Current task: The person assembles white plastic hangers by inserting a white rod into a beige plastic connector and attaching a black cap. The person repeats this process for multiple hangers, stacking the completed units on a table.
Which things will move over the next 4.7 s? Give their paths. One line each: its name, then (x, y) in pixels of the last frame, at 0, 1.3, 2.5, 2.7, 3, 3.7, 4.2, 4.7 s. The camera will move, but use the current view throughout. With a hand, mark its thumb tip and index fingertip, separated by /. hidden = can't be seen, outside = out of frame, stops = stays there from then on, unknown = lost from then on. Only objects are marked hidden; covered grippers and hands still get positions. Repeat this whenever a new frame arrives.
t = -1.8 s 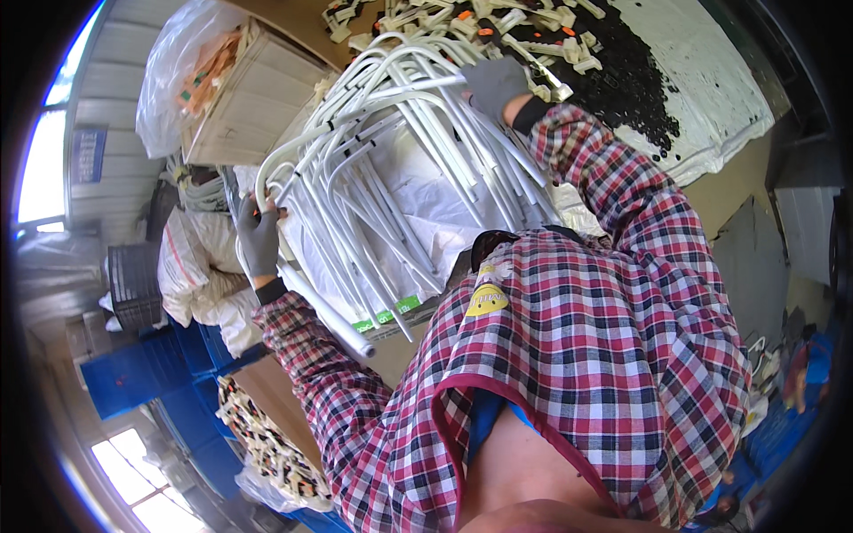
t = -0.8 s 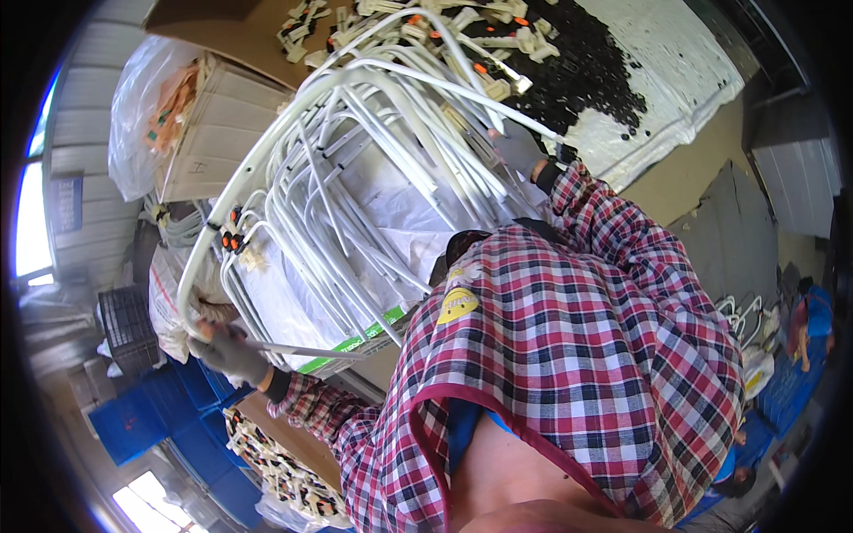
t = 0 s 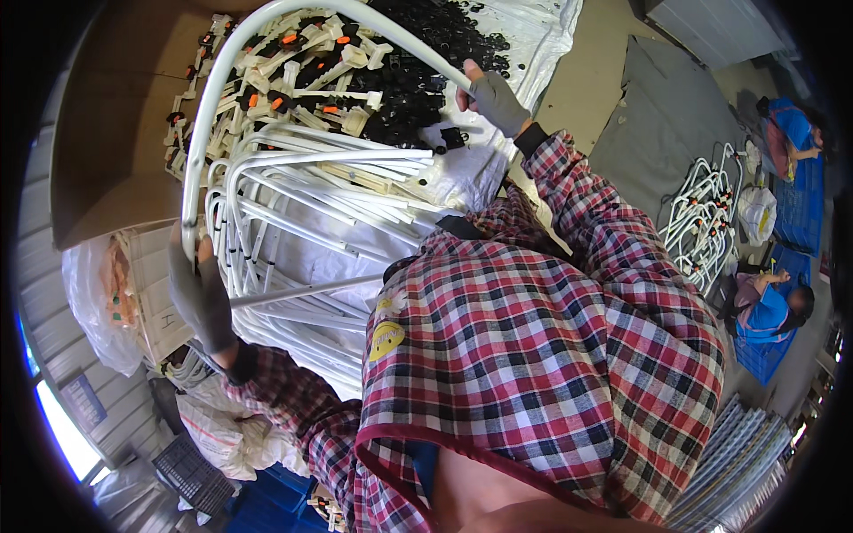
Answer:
white U-shaped rod: (191, 224) (214, 314) (223, 217) (218, 292) (222, 321) (207, 299) (207, 303) (206, 262)
beige connector with black and orange hub: (332, 105) (332, 105) (332, 105) (332, 105) (355, 61) (404, 80) (443, 84) (413, 78)
left hand: (193, 249)/(178, 233) (218, 317)/(226, 315) (233, 232)/(221, 225) (227, 293)/(222, 289) (229, 325)/(224, 319) (214, 304)/(209, 295) (212, 304)/(211, 296) (216, 263)/(190, 244)
right hand: (467, 63)/(466, 108) (427, 118)/(431, 97) (336, 66)/(333, 63) (356, 84)/(354, 73) (372, 74)/(373, 67) (429, 108)/(422, 98) (439, 116)/(439, 103) (410, 100)/(409, 78)

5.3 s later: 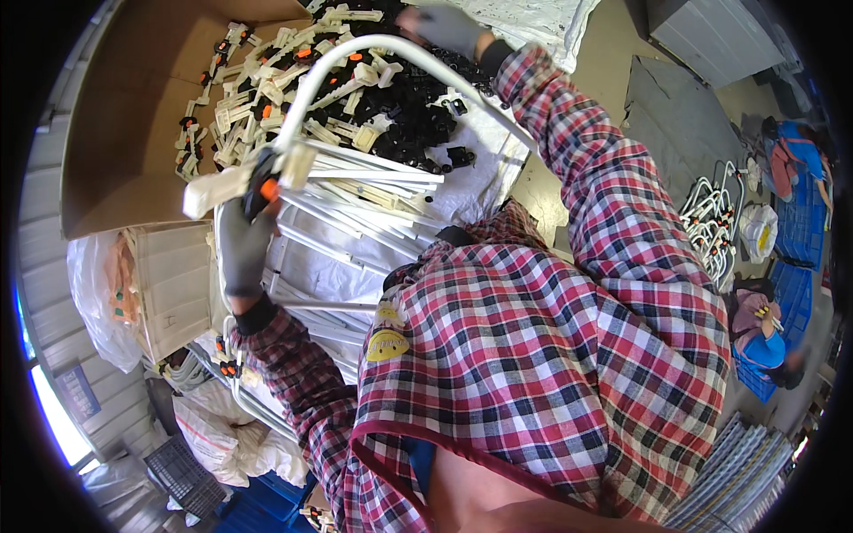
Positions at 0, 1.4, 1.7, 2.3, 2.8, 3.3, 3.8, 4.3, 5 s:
white U-shaped rod: (276, 157) (210, 276) (288, 187) (317, 153) (242, 241) (258, 182) (258, 204) (262, 205) (166, 274)
beige connector with black and orange hub: (263, 185) (208, 294) (263, 203) (299, 187) (230, 270) (239, 197) (241, 205) (242, 210) (227, 381)
small black cap: hidden (430, 132) (291, 177) (316, 159) (242, 249) (268, 174) hidden hidden hidden
small black cap: hidden hidden hidden hidden (455, 105) (397, 54) (278, 165) hidden hidden
left hand: (273, 199)/(269, 199) (219, 288)/(206, 269) (282, 244)/(272, 190) (315, 218)/(292, 147) (249, 300)/(220, 229) (246, 221)/(256, 165) (268, 214)/(268, 172) (273, 230)/(258, 182) (262, 312)/(212, 320)
right hand: (408, 38)/(411, 36) (418, 151)/(430, 149) (299, 158)/(292, 140) (407, 70)/(392, 61) (460, 109)/(449, 99) (389, 71)/(382, 60) (298, 170)/(268, 161) (298, 157)/(288, 125) (347, 280)/(334, 269)

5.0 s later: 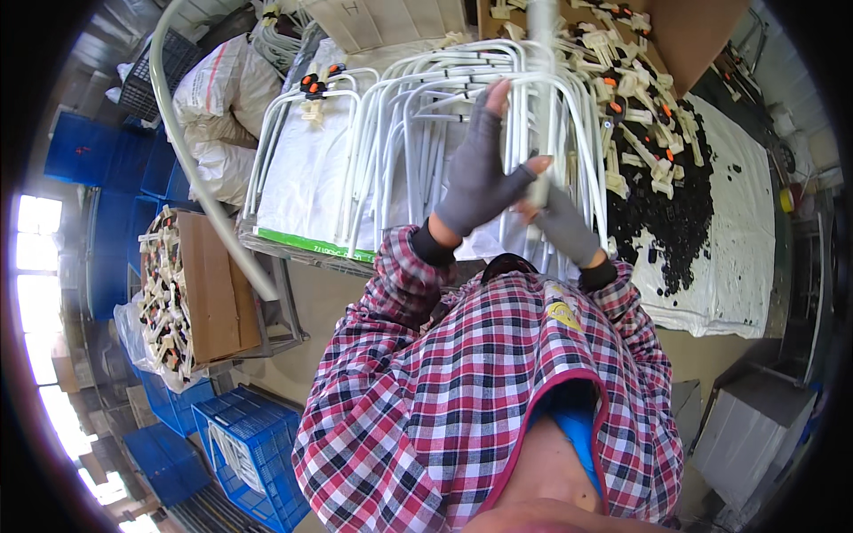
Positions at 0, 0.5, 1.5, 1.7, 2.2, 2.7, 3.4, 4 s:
white U-shaped rod: (541, 33) (283, 102) (313, 96) (313, 96) (313, 96) hidden hidden hidden
white U-shaped rod: (513, 77) (513, 77) (570, 75) (525, 32) (737, 147) (682, 149) (412, 72) (450, 71)
beige connector with black and orange hub: (355, 95) (276, 106) (300, 103) stops
left hand: (527, 151)/(495, 88) (327, 166)/(318, 161) (419, 122)/(400, 84) (414, 117)/(396, 76) (402, 140)/(382, 109) (574, 102)/(572, 69) (416, 73)/(409, 86) (460, 77)/(449, 78)
right hand: (530, 215)/(527, 195) (588, 233)/(589, 230) (647, 256)/(627, 269) (644, 224)/(624, 239) (692, 179)/(659, 178) (701, 301)/(671, 307) (641, 240)/(651, 243) (646, 243)/(656, 232)

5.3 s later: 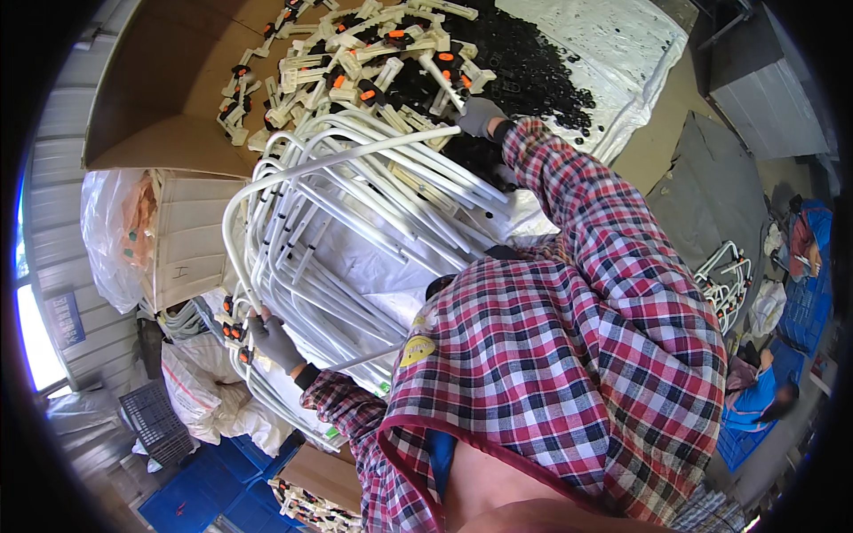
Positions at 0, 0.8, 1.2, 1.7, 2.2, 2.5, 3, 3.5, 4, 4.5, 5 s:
white U-shaped rod: (257, 306) (253, 292) (300, 238) (317, 188) (257, 296) (257, 285) (305, 243) (434, 191) (407, 181) (422, 192) (413, 195)
beige connector with black and orange hub: (446, 72) (501, 130) (441, 79) (316, 227) (259, 322) (260, 316) (308, 291) (448, 256) (432, 231) (432, 260) (409, 273)
small black cap: hidden hidden hidden hidden (512, 144) (520, 148) (437, 100) (432, 179) (411, 175) hidden hidden
small black cap: hidden hidden hidden hidden hidden hidden hidden hidden (526, 200) (445, 162) (417, 169)
left hand: (263, 308)/(261, 303) (260, 295)/(252, 282) (312, 250)/(287, 218) (323, 226)/(315, 224) (268, 309)/(266, 304) (271, 305)/(270, 299) (312, 268)/(304, 233) (417, 235)/(409, 171) (391, 215)/(389, 164) (409, 219)/(406, 164) (403, 230)/(400, 165)
right hand: (456, 121)/(466, 117) (494, 152)/(491, 139) (417, 109)/(412, 88) (471, 68)/(460, 59) (515, 151)/(507, 138) (514, 166)/(516, 167) (426, 133)/(443, 113) (462, 163)/(464, 129) (529, 208)/(531, 203) (466, 164)/(456, 148) (435, 182)/(413, 161)

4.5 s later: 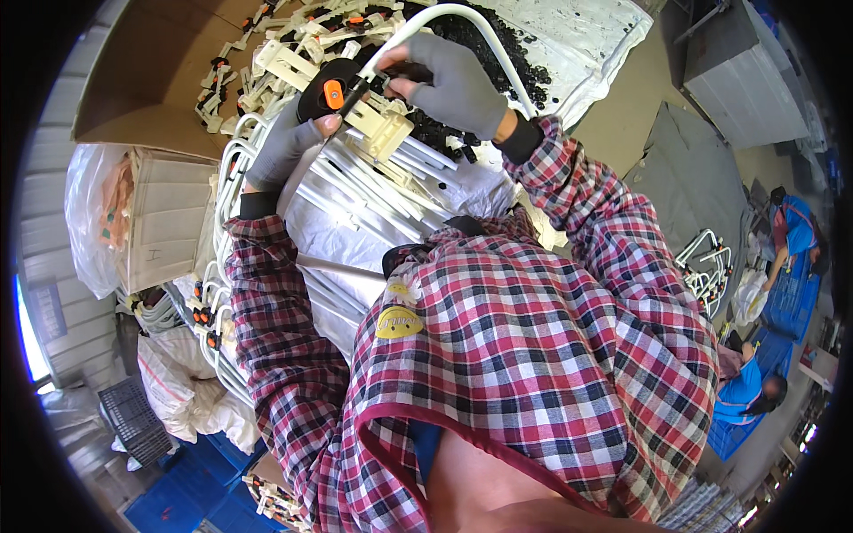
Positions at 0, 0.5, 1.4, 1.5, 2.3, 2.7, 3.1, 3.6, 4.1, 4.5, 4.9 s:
white U-shaped rod: (353, 96) (345, 97) (306, 67) (265, 66) (226, 318) (224, 316) hidden hidden hidden hidden hidden
white U-shaped rod: hidden hidden hidden hidden (263, 150) (265, 144) (100, 211) (256, 123) (199, 266) (206, 238) (208, 247)
beige connector with black and orange hub: (331, 93) (312, 100) (307, 37) (264, 47) (215, 332) stops
small black cap: (381, 81) (354, 84) hidden hidden hidden hidden hidden hidden hidden hidden hidden
small black cap: hidden hidden hidden hidden hidden hidden hidden hidden (490, 111) (492, 87) (504, 89)
left hand: (338, 115)/(347, 85) (334, 128)/(342, 87) (253, 259)/(211, 264) (244, 269)/(201, 283) (302, 324)/(286, 322) (313, 254)/(286, 254) (175, 240)/(129, 263) (260, 131)/(253, 109) (208, 263)/(204, 247) (215, 236)/(209, 219) (217, 244)/(208, 225)
right hand: (400, 83)/(392, 68) (369, 96)/(350, 77) (490, 97)/(489, 106) (469, 106)/(467, 113) (400, 165)/(397, 154) (416, 118)/(424, 112) (469, 63)/(456, 100) (507, 65)/(501, 87) (484, 110)/(487, 106) (490, 93)/(475, 83) (493, 99)/(487, 95)

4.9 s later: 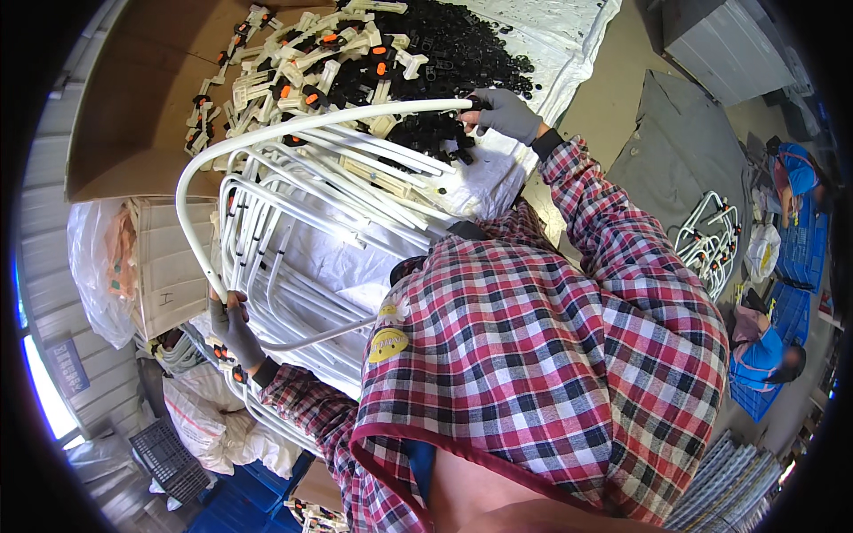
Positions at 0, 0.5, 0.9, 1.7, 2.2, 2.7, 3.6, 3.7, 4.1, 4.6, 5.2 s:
white U-shaped rod: (224, 296) (233, 270) (284, 143) (239, 275) (230, 283) (230, 259) (231, 247) (231, 258) (231, 256) (230, 235) (328, 116)
beige connector with black and orange hub: (381, 71) (381, 71) (381, 71) (389, 48) (459, 90) (429, 91) (226, 259) (226, 273) (226, 271) (222, 248) (303, 126)
small black cap: (476, 104) (435, 106) (283, 143) hidden hidden hidden hidden hidden hidden hidden hidden
small black cap: hidden hidden hidden hidden hidden hidden (467, 99) (465, 101) (469, 99) (457, 100) (338, 103)
left hand: (231, 295)/(220, 278) (245, 259)/(224, 244) (297, 158)/(276, 135) (243, 273)/(239, 268) (235, 282)/(232, 274) (235, 253)/(219, 240) (239, 251)/(236, 250) (238, 266)/(237, 268) (239, 266)/(229, 260) (237, 242)/(227, 227) (325, 156)/(328, 104)
right hand: (467, 118)/(461, 113) (427, 121)/(434, 123) (303, 135)/(289, 125) (410, 58)/(413, 43) (453, 119)/(459, 102) (425, 100)/(418, 81) (477, 96)/(461, 87) (481, 108)/(461, 99) (469, 108)/(469, 96) (456, 111)/(452, 103) (352, 103)/(349, 80)

